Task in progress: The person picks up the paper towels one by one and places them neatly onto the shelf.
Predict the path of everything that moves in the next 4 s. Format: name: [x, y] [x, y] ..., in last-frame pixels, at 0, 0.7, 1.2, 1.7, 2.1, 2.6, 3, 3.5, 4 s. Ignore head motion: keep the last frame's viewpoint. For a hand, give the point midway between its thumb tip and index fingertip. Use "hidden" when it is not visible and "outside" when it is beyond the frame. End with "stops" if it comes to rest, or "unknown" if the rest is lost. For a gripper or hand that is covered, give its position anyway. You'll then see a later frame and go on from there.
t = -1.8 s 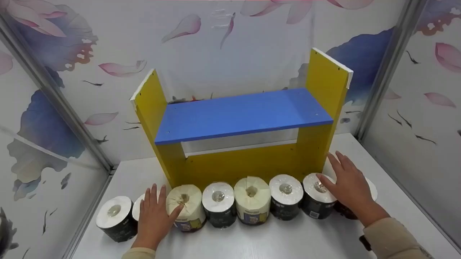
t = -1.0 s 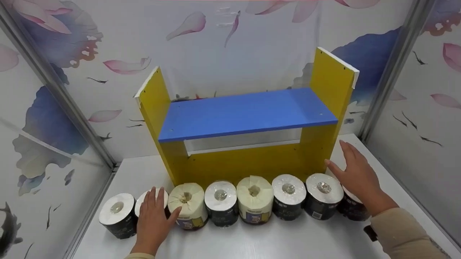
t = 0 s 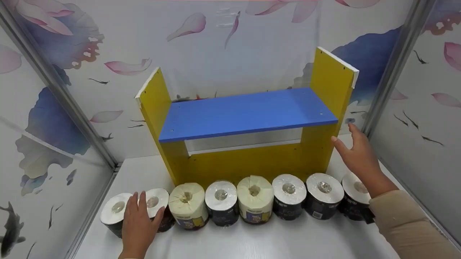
left hand: [157, 200] [146, 204] [136, 208] [126, 211] [124, 211] [119, 213] [117, 215] [118, 217] [121, 218]
right hand: [343, 130] [343, 121] [342, 117] [338, 115] [337, 115] [336, 115] [336, 116] stops

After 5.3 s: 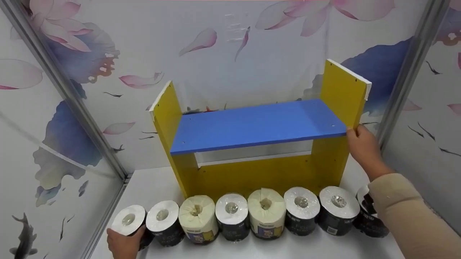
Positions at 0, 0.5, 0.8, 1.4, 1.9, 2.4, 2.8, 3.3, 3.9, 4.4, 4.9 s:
paper roll in black wrapper: [132, 226] [132, 225] [132, 225] [132, 226] [132, 225] [130, 226] [126, 227] [123, 226] [117, 221] [115, 214] [120, 206]
left hand: [131, 228] [132, 227] [132, 227] [133, 227] [132, 226] [129, 227] [127, 227] [122, 226] [116, 222] [113, 216] [118, 208]

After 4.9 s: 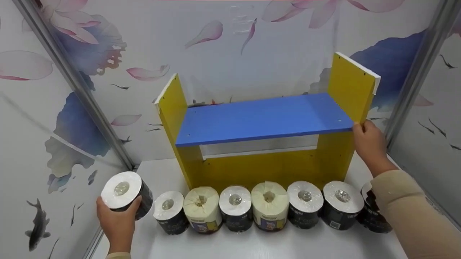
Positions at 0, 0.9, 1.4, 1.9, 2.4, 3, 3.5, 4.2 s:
paper roll in black wrapper: [127, 195] [141, 181] [149, 176] [158, 170] [166, 161] [175, 149] [179, 143] [186, 135]
left hand: [125, 196] [138, 183] [145, 178] [153, 171] [160, 163] [169, 152] [173, 144] [183, 132]

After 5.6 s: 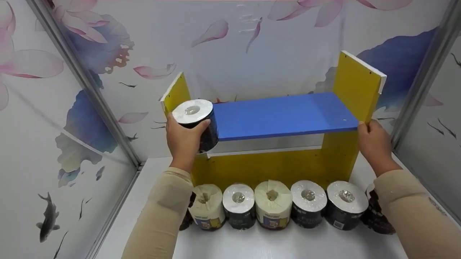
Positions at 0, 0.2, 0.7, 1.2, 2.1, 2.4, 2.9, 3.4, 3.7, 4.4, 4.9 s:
paper roll in black wrapper: [196, 125] [196, 124] [196, 121] [196, 118] [198, 115] stops
left hand: [195, 116] [195, 115] [195, 111] [197, 109] [197, 105] [197, 104] [197, 104] [198, 104] [197, 103] [198, 100] [197, 111]

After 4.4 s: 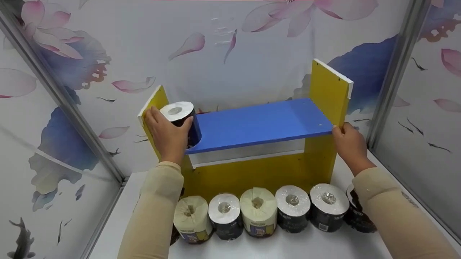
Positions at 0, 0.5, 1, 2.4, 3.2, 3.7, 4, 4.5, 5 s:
paper roll in black wrapper: [171, 227] [171, 227] [171, 227] [171, 227] [171, 227] [171, 227] [171, 227] [155, 222] [156, 222]
left hand: [176, 113] [176, 123] [167, 149] [171, 198] [159, 211] [158, 216] [159, 217] stops

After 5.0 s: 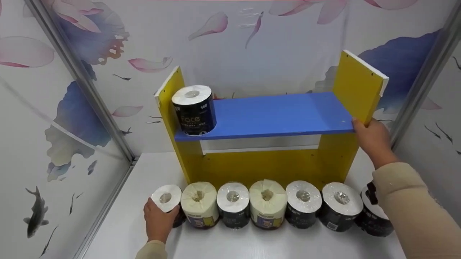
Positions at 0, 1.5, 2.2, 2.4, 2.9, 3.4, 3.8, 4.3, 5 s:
paper roll in black wrapper: [168, 206] [168, 205] [166, 207] [165, 208] [163, 210] [159, 211] [156, 206] [154, 203] [153, 199]
left hand: [168, 202] [167, 203] [164, 207] [162, 208] [160, 210] [157, 211] [152, 205] [151, 204] [150, 199]

